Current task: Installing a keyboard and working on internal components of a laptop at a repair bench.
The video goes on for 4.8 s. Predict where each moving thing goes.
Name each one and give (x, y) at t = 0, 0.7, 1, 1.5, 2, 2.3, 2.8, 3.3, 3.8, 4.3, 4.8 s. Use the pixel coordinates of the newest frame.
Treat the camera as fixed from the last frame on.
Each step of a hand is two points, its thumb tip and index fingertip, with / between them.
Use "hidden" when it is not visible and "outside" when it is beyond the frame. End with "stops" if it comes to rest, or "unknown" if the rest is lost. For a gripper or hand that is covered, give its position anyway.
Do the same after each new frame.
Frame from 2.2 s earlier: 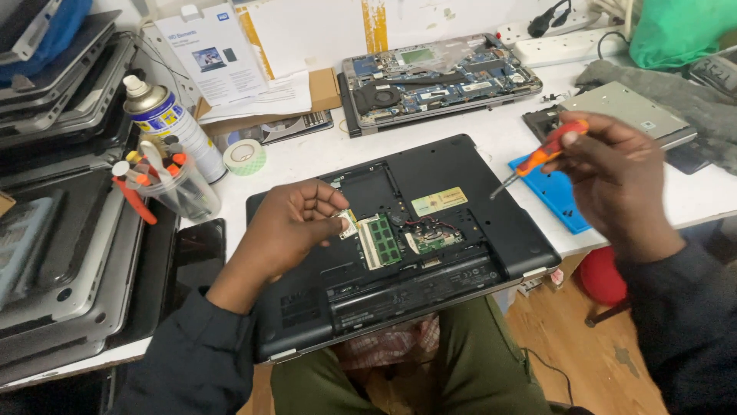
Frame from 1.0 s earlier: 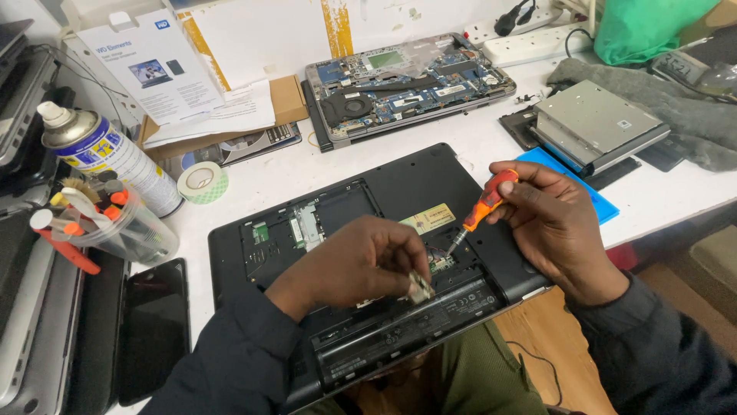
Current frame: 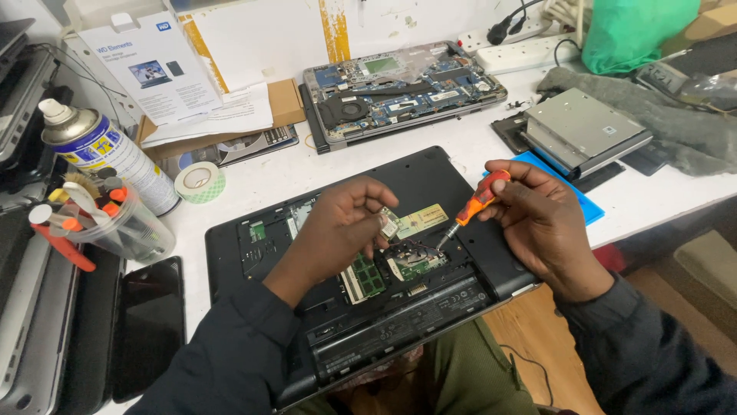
red and orange screwdriver: (474, 205) (476, 178) (507, 153) (446, 212) (484, 231) (433, 239) (429, 240) (429, 235) (435, 233) (606, 181) (584, 183)
small wireless card with white label: (387, 222) (396, 220) (393, 220) (408, 226) (446, 254) (409, 265) (399, 266) (401, 267) (402, 269) (407, 267) (406, 264)
left hand: (376, 216)/(396, 205) (387, 218)/(391, 203) (385, 222)/(389, 205) (400, 224)/(391, 201) (402, 252)/(403, 259) (396, 228)/(401, 232) (392, 229)/(394, 230) (381, 249)/(389, 245) (396, 261)/(392, 252) (405, 256)/(404, 252) (404, 260)/(405, 255)
right hand: (496, 184)/(486, 171) (475, 138)/(460, 137) (492, 115)/(486, 111) (422, 237)/(407, 217) (465, 262)/(441, 241) (423, 272)/(411, 257) (416, 272)/(404, 252) (422, 269)/(406, 255) (420, 265)/(394, 252) (587, 119)/(562, 125) (582, 188)/(575, 136)

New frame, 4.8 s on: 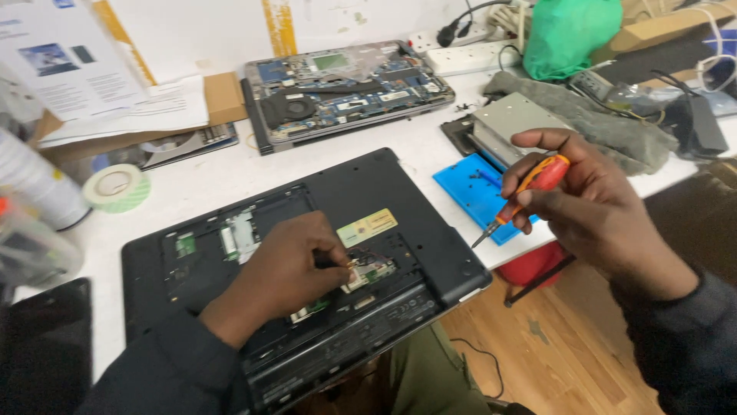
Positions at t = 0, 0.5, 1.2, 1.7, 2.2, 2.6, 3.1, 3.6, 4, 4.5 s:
red and orange screwdriver: (527, 191) (516, 209) (427, 213) (391, 217) (393, 221) (395, 226) (397, 229) stops
right hand: (525, 196)/(518, 143) (506, 212)/(499, 168) (420, 218)/(410, 171) (382, 222)/(374, 186) (384, 228)/(374, 190) (388, 236)/(375, 198) (389, 238)/(377, 204) (388, 242)/(376, 207) (396, 240)/(382, 206) (390, 242)/(379, 210)

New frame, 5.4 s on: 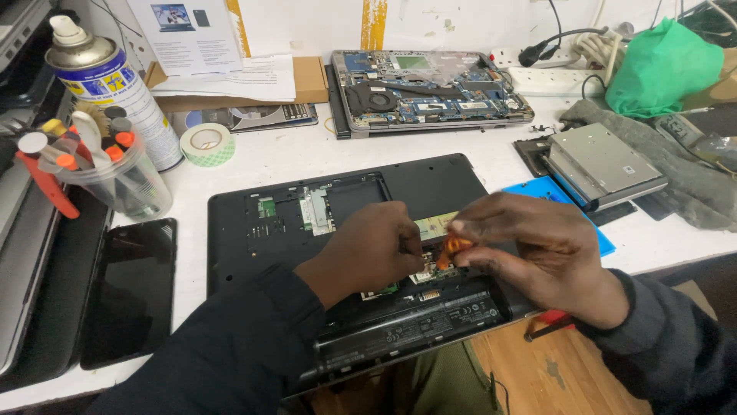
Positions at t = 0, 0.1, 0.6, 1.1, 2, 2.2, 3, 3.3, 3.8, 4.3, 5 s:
red and orange screwdriver: (453, 246) (460, 242) (465, 230) (470, 232) (471, 236) (467, 235) (475, 243) (467, 234) (478, 260) stops
left hand: (424, 267)/(414, 262) (426, 267)/(415, 264) (428, 253)/(418, 266) (420, 254)/(418, 265) (423, 256)/(420, 261) (422, 253)/(419, 262) (421, 256)/(418, 263) (424, 254)/(422, 264) (416, 252)/(425, 252) (431, 268)/(429, 255) (428, 256)/(425, 253)
right hand: (462, 263)/(456, 230) (455, 262)/(463, 220) (462, 241)/(492, 217) (475, 242)/(495, 225) (477, 242)/(494, 233) (485, 241)/(487, 233) (501, 255)/(491, 242) (469, 249)/(486, 225) (454, 274)/(440, 264) (462, 266)/(449, 268) (457, 265)/(452, 264)

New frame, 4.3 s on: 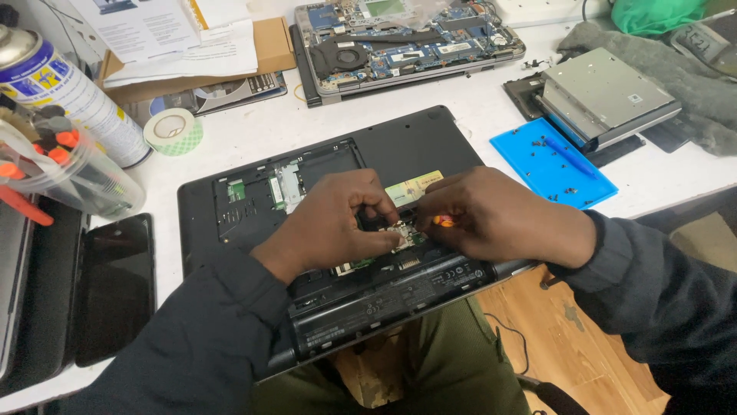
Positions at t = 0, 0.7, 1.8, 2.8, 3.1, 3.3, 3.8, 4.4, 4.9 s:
left hand: (399, 237)/(398, 223) (397, 224)/(394, 221) (384, 223)/(395, 214) (394, 212)/(395, 210) (398, 217)/(394, 211) (398, 218)/(395, 212) (396, 219)/(395, 209) (406, 216)/(393, 206) (403, 214)/(393, 207)

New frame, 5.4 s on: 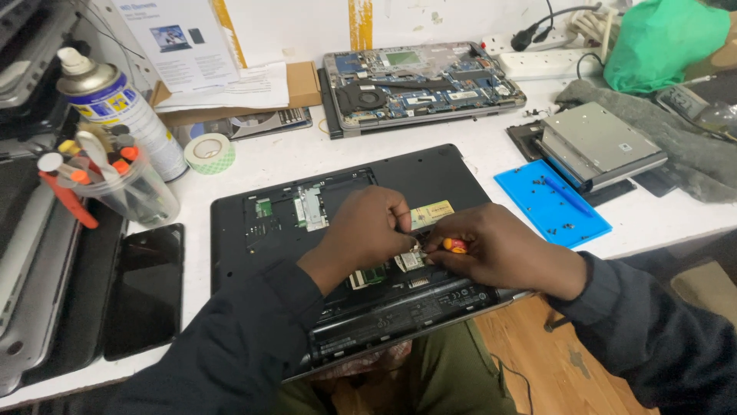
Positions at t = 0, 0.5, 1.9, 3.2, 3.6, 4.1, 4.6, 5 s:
left hand: (416, 239)/(410, 229) (413, 241)/(406, 230) (418, 251)/(406, 233) (418, 249)/(407, 232) (423, 253)/(407, 233) stops

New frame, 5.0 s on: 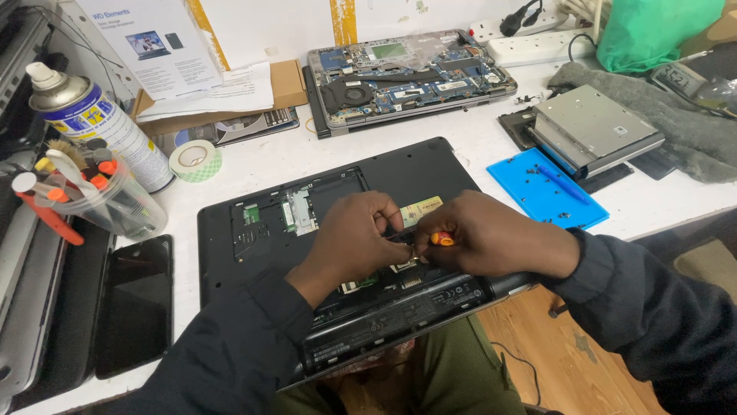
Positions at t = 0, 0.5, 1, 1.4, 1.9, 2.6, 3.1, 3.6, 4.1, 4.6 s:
red and orange screwdriver: (441, 239) (440, 240) (441, 240) (440, 239) (440, 240) (441, 240) (440, 239) (448, 229) (527, 239) (482, 260)
left hand: (414, 252)/(398, 230) (417, 252)/(395, 234) (421, 255)/(396, 233) (423, 256)/(396, 236) (420, 251)/(396, 237) (422, 251)/(395, 237) (424, 252)/(395, 238) (415, 247)/(392, 231) (399, 242)/(403, 218) (362, 273)/(372, 232)
right hand: (418, 252)/(425, 257) (421, 254)/(421, 256) (422, 252)/(424, 254) (419, 253)/(421, 255) (422, 252)/(423, 256) (422, 252)/(425, 257) (420, 252)/(425, 257) (431, 250)/(427, 243) (489, 252)/(475, 243) (460, 272)/(431, 261)

